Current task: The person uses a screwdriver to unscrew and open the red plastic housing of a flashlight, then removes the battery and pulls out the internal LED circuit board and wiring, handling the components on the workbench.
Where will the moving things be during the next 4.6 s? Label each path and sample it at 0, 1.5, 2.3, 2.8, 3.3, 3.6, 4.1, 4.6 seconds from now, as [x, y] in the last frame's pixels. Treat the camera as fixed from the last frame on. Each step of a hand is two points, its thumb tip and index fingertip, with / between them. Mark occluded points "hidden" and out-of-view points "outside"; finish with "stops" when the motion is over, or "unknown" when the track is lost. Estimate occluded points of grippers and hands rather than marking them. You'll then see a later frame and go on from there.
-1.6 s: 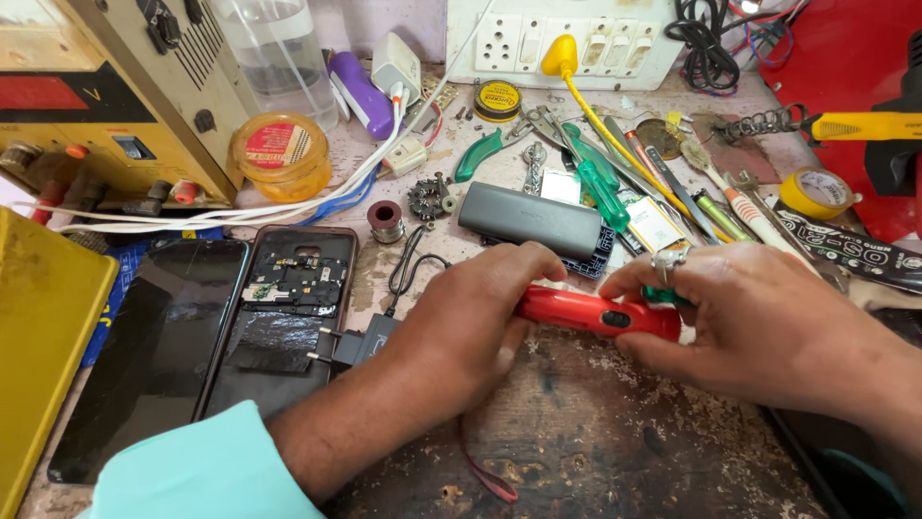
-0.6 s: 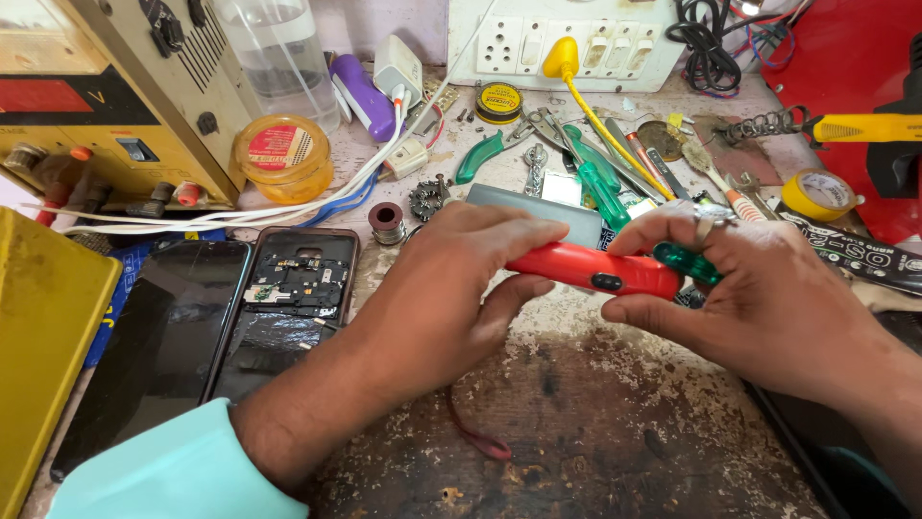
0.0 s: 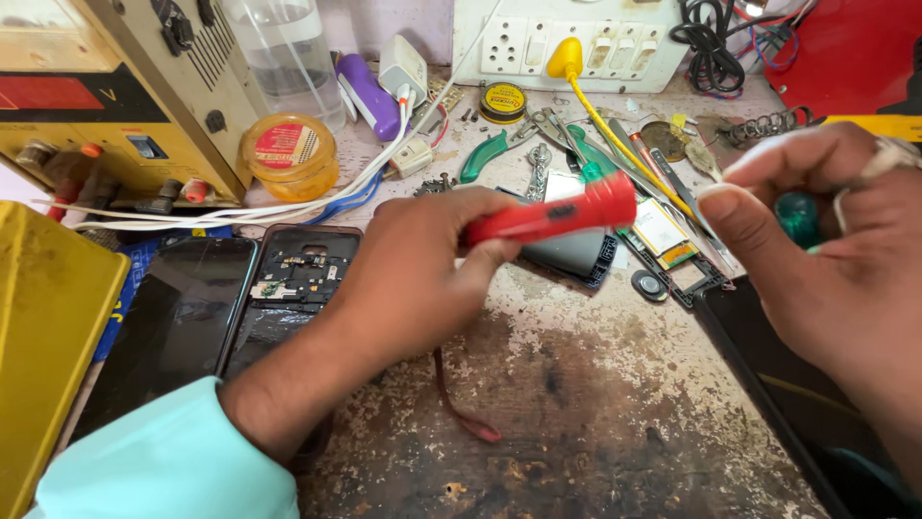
red plastic flashlight: [540, 219] [518, 326] [522, 324] [522, 322] [522, 323] [532, 310] [554, 305] [532, 224]
green-handled screwdriver: [797, 216] [676, 270] [651, 280] [646, 292] [646, 294] [736, 209] [768, 193] [786, 248]
left hand: [504, 249]/[510, 221] [540, 380]/[537, 295] [536, 367]/[534, 295] [535, 367]/[537, 293] [533, 371]/[529, 294] [529, 346]/[522, 291] [541, 346]/[561, 304] [519, 267]/[511, 209]
right hand: [690, 210]/[721, 186] [677, 280]/[697, 201] [712, 277]/[683, 227] [679, 286]/[663, 234] [686, 301]/[673, 257] [841, 193]/[807, 170] [882, 179]/[838, 138] [781, 165]/[747, 161]

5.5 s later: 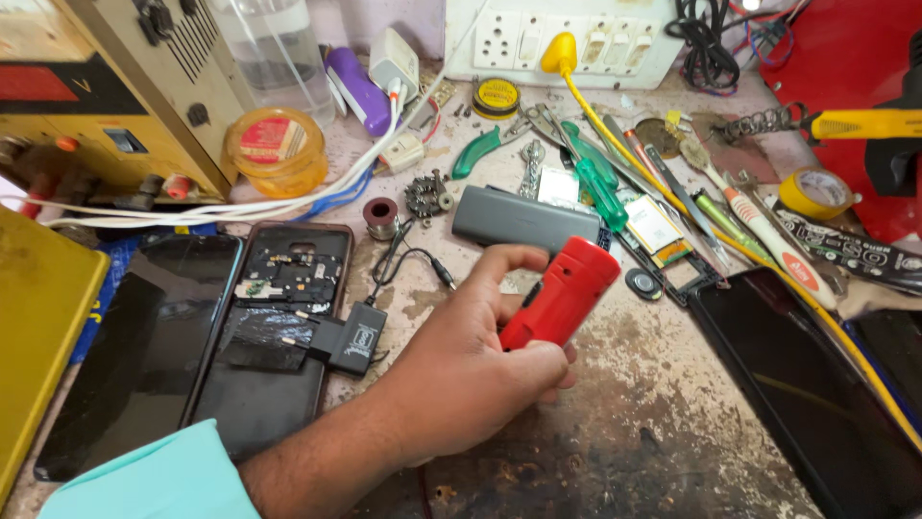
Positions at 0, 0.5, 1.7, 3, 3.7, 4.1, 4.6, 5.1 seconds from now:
red plastic flashlight: [555, 307] [559, 314] [513, 327] [504, 416] [494, 416] [482, 401] [497, 417] [494, 420]
green-handled screwdriver: hidden hidden [629, 323] [613, 373] [627, 370] [610, 364] [604, 367] [635, 386]
left hand: [566, 359]/[563, 280] [579, 329]/[580, 320] [552, 319]/[540, 280] [512, 247]/[546, 352] [518, 243]/[549, 340] [501, 236]/[533, 326] [515, 254]/[542, 337] [514, 257]/[539, 344]
right hand: [612, 472]/[588, 441] [801, 311]/[750, 265] [641, 318]/[603, 302] [621, 365]/[609, 373] [615, 398]/[591, 358] [613, 364]/[563, 328] [621, 364]/[603, 367] [617, 390]/[590, 361]

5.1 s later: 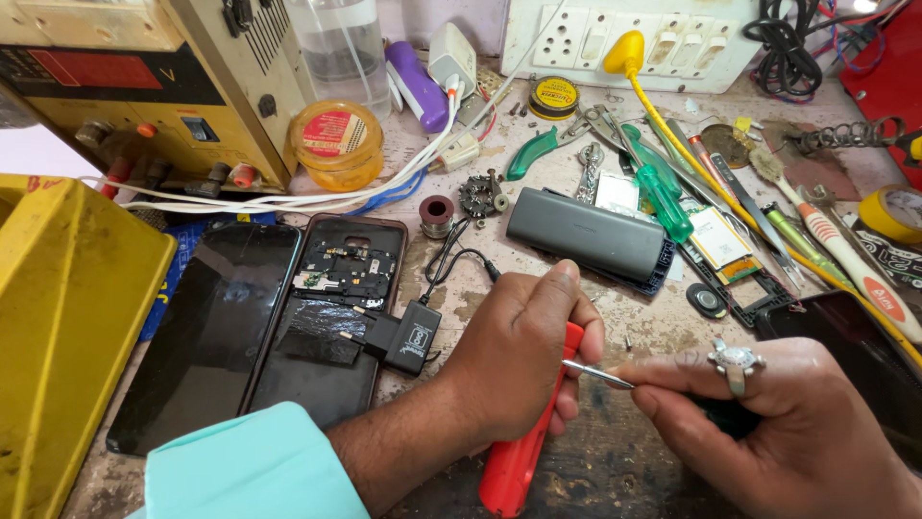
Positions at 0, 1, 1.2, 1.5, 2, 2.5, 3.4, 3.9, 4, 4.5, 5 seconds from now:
red plastic flashlight: [536, 428] [537, 401] [542, 404] [539, 393] [536, 385] [539, 386] [551, 389] [570, 398] [570, 396] [559, 382] [560, 393]
green-handled screwdriver: [684, 405] [674, 367] [661, 362] [647, 340] [671, 337] [673, 336] [690, 321] [728, 321] [725, 314] [705, 317] [717, 335]
left hand: [565, 263]/[585, 354] [558, 243]/[587, 323] [557, 246]/[585, 327] [544, 242]/[579, 312] [553, 242]/[577, 306] [550, 246]/[577, 307] [573, 245]/[584, 306] [594, 281]/[621, 280] [593, 280]/[620, 278] [587, 271]/[614, 278] [596, 284]/[620, 290]
right hand: [663, 407]/[636, 375] [674, 376]/[637, 325] [667, 376]/[649, 353] [668, 369]/[625, 320] [673, 345]/[650, 293] [642, 353]/[665, 310] [674, 366]/[679, 308] [802, 381]/[871, 285] [811, 373]/[869, 284] [801, 341]/[792, 278] [842, 378]/[801, 290]

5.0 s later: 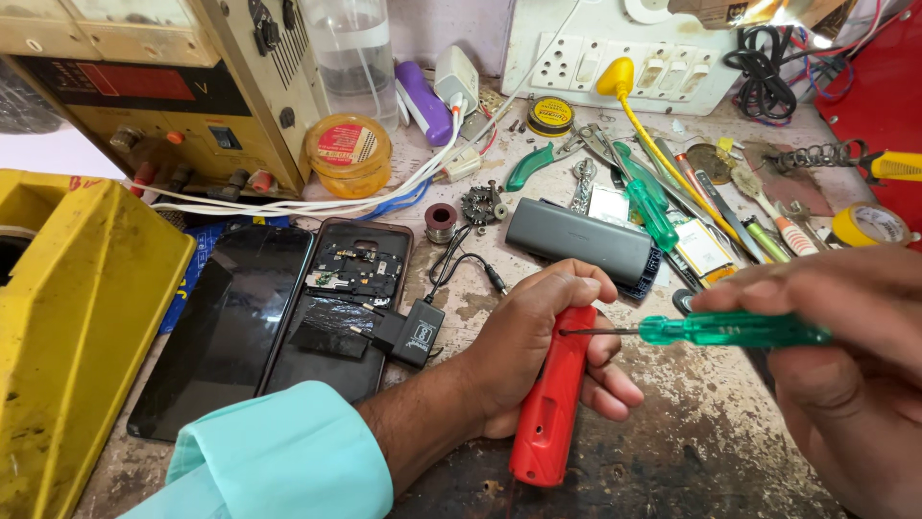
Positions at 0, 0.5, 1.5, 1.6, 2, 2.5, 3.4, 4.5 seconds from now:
red plastic flashlight: [555, 394] [555, 394] [556, 390] [557, 393] [558, 389] [558, 390] [563, 370] [571, 321]
left hand: [589, 289]/[612, 296] [590, 287]/[605, 292] [585, 279]/[596, 293] [591, 284]/[599, 298] [582, 280]/[590, 298] [582, 280]/[593, 296] [569, 262]/[574, 280] [577, 227]/[568, 220]
right hand: [806, 367]/[770, 289] [816, 381]/[780, 302] [837, 360]/[823, 321] [837, 369]/[813, 314] [817, 395]/[796, 324] [827, 342]/[801, 294] [575, 480]/[519, 454] [574, 434]/[577, 423]

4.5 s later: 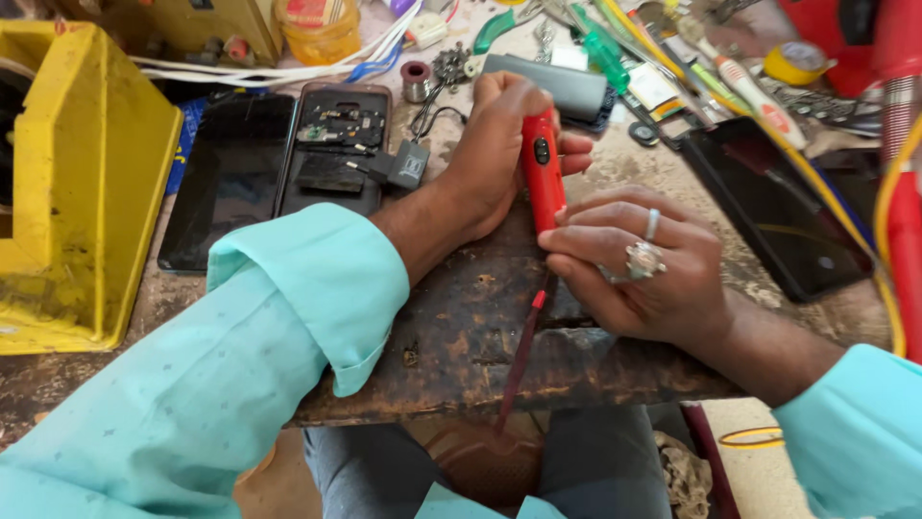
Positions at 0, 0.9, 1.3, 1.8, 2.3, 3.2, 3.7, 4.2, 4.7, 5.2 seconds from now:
red plastic flashlight: [543, 170] [553, 161] [553, 162] [558, 169] [553, 193] [524, 228] [529, 232] stops
green-handled screwdriver: hidden hidden hidden hidden hidden [694, 134] [676, 152] [659, 166] [672, 179] [663, 166]
left hand: [543, 89]/[534, 90] [564, 77]/[569, 88] [567, 76]/[574, 89] [573, 85]/[575, 96] [576, 129]/[567, 128] [527, 140]/[576, 157] [527, 140]/[572, 163] [525, 139]/[570, 158] [523, 141]/[564, 157] [523, 148]/[561, 162]
right hand: [551, 255]/[553, 238] [562, 243]/[567, 233] [524, 222]/[526, 205] [709, 249]/[723, 230] [701, 221]/[722, 193] [702, 151]/[753, 81] [694, 163]/[746, 89] [700, 184]/[737, 117] [725, 197]/[782, 156] [743, 171]/[765, 129]

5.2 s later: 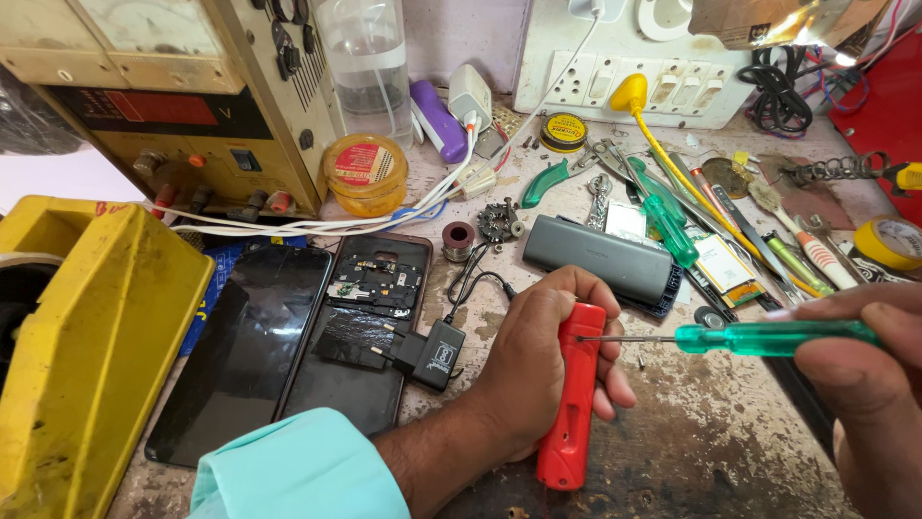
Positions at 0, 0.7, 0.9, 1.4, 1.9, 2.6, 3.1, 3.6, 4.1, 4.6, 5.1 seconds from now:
red plastic flashlight: [573, 395] [572, 388] [574, 389] [574, 386] [577, 389] [589, 391] [602, 386] [599, 379] [665, 348] [659, 364] [664, 366]
green-handled screwdriver: [732, 339] [719, 325] [722, 316] [723, 322] [723, 308] [737, 318] [723, 339] [677, 331] [740, 334] stops
left hand: [568, 299]/[610, 317] [558, 280]/[605, 305] [566, 282]/[610, 306] [559, 277]/[605, 306] [567, 281]/[610, 305] [581, 287]/[617, 302] [613, 294]/[629, 304] [589, 288]/[595, 302] [702, 508]/[614, 240] [697, 496]/[643, 266] [678, 485]/[634, 266]
right hand: [840, 371]/[864, 320] [836, 333]/[813, 296] [856, 337]/[833, 296] [834, 333]/[809, 304] [859, 362]/[827, 288] [820, 341]/[824, 283] [654, 350]/[647, 309] [608, 502]/[612, 271] [695, 463]/[664, 249] [689, 472]/[658, 275] [700, 480]/[648, 265]

